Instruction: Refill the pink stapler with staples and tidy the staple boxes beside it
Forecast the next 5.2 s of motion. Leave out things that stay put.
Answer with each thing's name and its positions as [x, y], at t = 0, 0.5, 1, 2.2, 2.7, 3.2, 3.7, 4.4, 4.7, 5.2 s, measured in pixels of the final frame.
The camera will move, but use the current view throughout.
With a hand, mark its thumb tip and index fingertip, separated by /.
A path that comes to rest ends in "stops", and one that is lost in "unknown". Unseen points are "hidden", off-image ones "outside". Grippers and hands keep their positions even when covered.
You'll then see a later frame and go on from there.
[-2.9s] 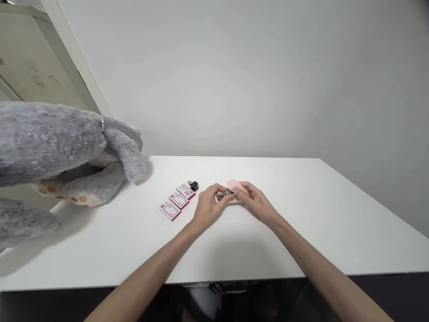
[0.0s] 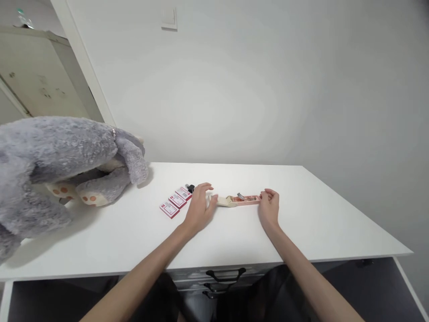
red and white staple box: [169, 209] [169, 208] [179, 211] [193, 226] [191, 220] [191, 222] [194, 225] [195, 225] [188, 216] [184, 214]
left hand: [215, 197]/[214, 190] [176, 212]/[165, 198] [182, 222]/[169, 201] [188, 231]/[184, 221] [186, 226]/[184, 218] [185, 228]/[185, 221] [184, 233]/[189, 226] [186, 233]/[189, 228] [182, 224]/[176, 208] [179, 222]/[176, 208]
right hand: [263, 193]/[267, 192] [243, 213]/[243, 217] [224, 226]/[223, 228] [202, 224]/[190, 219] [201, 228]/[197, 213] [207, 221]/[205, 219] [206, 222]/[203, 223] [208, 219]/[207, 222] [211, 219]/[210, 222] [209, 222]/[208, 226]

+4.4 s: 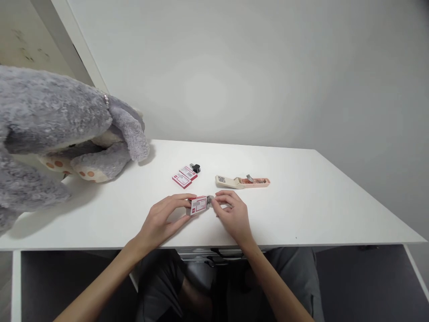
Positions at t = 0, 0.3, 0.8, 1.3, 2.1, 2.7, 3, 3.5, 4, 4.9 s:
red and white staple box: [198, 205] [191, 195] [187, 194] [196, 204] [195, 202] [175, 191] [176, 193] [176, 190] [173, 186] [173, 186]
small strip of metal staples: [210, 199] [211, 201] [209, 205] hidden hidden [206, 203] [206, 203] [205, 206] [205, 204] [237, 189]
left hand: [190, 214]/[193, 208] [185, 204]/[178, 187] [182, 201]/[179, 187] [189, 211]/[187, 196] [191, 209]/[191, 195] [165, 197]/[168, 183] [169, 203]/[181, 196] [165, 201]/[176, 189] [186, 207]/[191, 198] [244, 185]/[237, 192]
right hand: [213, 199]/[211, 203] [216, 199]/[214, 203] [213, 203]/[212, 206] [215, 199]/[211, 209] [215, 199]/[214, 215] [215, 198]/[213, 209] [211, 205]/[207, 202] [207, 208]/[204, 206] [208, 204]/[205, 202] [239, 189]/[235, 185]

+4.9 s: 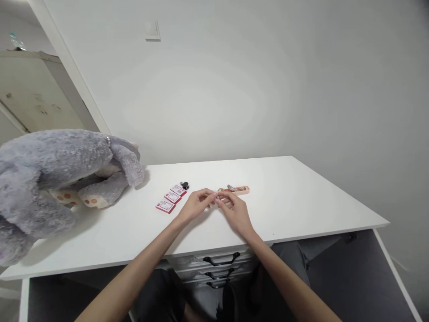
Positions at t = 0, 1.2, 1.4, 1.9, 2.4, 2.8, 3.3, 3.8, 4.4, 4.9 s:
pink stapler: [234, 191] [226, 192] [225, 192] [225, 192] [225, 192] [225, 192] [228, 189] [229, 186] [236, 194] [238, 196]
small strip of metal staples: [215, 199] [233, 185] [232, 185] [233, 186] hidden hidden hidden hidden hidden hidden
left hand: [219, 195]/[218, 202] [203, 178]/[203, 179] [204, 179]/[204, 180] [203, 179]/[205, 181] [204, 179]/[205, 182] [205, 179]/[206, 182] [203, 179]/[206, 180] [202, 179]/[205, 180] [215, 184]/[217, 190] [225, 197]/[224, 193]
right hand: [217, 199]/[215, 196] [236, 186]/[234, 187] [236, 187]/[233, 187] [235, 188]/[234, 188] [234, 189]/[231, 188] [233, 190]/[230, 189] [240, 183]/[240, 178] [243, 179]/[243, 178] [240, 183]/[240, 178] [236, 186]/[236, 181]

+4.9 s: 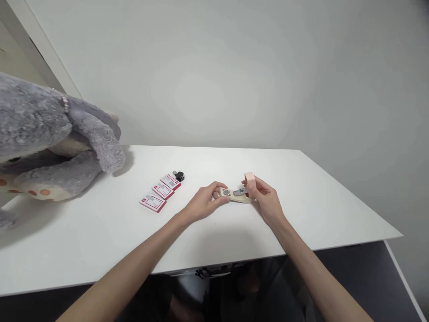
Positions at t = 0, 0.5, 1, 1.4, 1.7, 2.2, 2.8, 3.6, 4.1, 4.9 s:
red and white staple box: [153, 202] [153, 202] [153, 202] [153, 202] [144, 201] [171, 205] [203, 209] [210, 202] [207, 204] [220, 198]
red and white staple box: [163, 191] [163, 191] [163, 191] [163, 191] [161, 186] [191, 210] [217, 204] [228, 193] [234, 197] [234, 197]
red and white staple box: [170, 182] [170, 182] [170, 182] [170, 182] [172, 184] [205, 203] [241, 202] [269, 185] stops
left hand: [230, 197]/[227, 189] [230, 201]/[227, 193] [228, 196]/[226, 187] [217, 189]/[216, 180] [184, 194]/[184, 181] [194, 222]/[202, 202] [219, 218]/[213, 188] [224, 208]/[217, 177] [226, 218]/[218, 179] [213, 183]/[210, 178]
right hand: [247, 184]/[244, 177] [235, 193]/[235, 184] [233, 195]/[233, 181] [237, 191]/[237, 179] [240, 190]/[239, 179] [239, 193]/[236, 179] [242, 199]/[235, 184] [242, 196]/[235, 182] stops

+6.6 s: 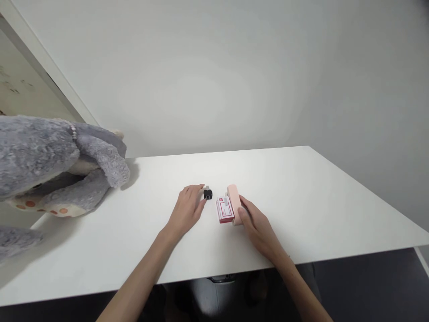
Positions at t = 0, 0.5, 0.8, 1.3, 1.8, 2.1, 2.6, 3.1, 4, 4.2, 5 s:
pink stapler: [235, 204] [235, 203] [235, 203] [235, 203] [235, 201] [237, 205] [237, 205] [252, 203] [300, 202] [305, 202] [307, 203]
red and white staple box: [225, 208] [225, 208] [225, 208] [225, 208] [225, 208] [225, 208] [225, 208] [241, 208] [288, 204] [293, 206] [294, 206]
black binder clips: [207, 193] [220, 191] [221, 192] [222, 194] [221, 195] [221, 195] [221, 195] [233, 193] [276, 189] [281, 191] [283, 192]
left hand: [204, 200]/[207, 186] [209, 203]/[220, 190] [208, 203]/[222, 189] [209, 204]/[221, 188] [195, 199]/[199, 185] [180, 197]/[179, 186] [181, 196]/[181, 187] [182, 196]/[182, 188] [184, 196]/[184, 188] stops
right hand: [241, 207]/[235, 195] [240, 206]/[235, 196] [240, 206]/[235, 196] [241, 206]/[235, 196] [236, 218]/[231, 199] [196, 234]/[195, 211] [192, 206]/[203, 190] [205, 202]/[215, 189] [247, 194]/[255, 184] [250, 193]/[259, 184] [249, 201]/[253, 184]

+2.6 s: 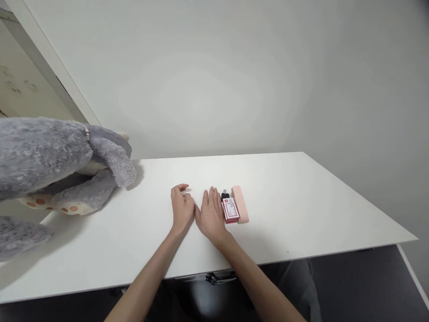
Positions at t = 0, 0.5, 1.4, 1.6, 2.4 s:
pink stapler: [240, 204] [254, 203] [297, 202] [301, 203] [303, 203]
red and white staple box: [231, 208] [243, 207] [286, 205] [291, 206] [292, 206]
black binder clips: [225, 195] [236, 193] [275, 191] [280, 192] [281, 193]
right hand: [197, 205]/[207, 191] [209, 202]/[218, 190] [248, 195]/[255, 186] [251, 194]/[259, 186] [251, 201]/[254, 186]

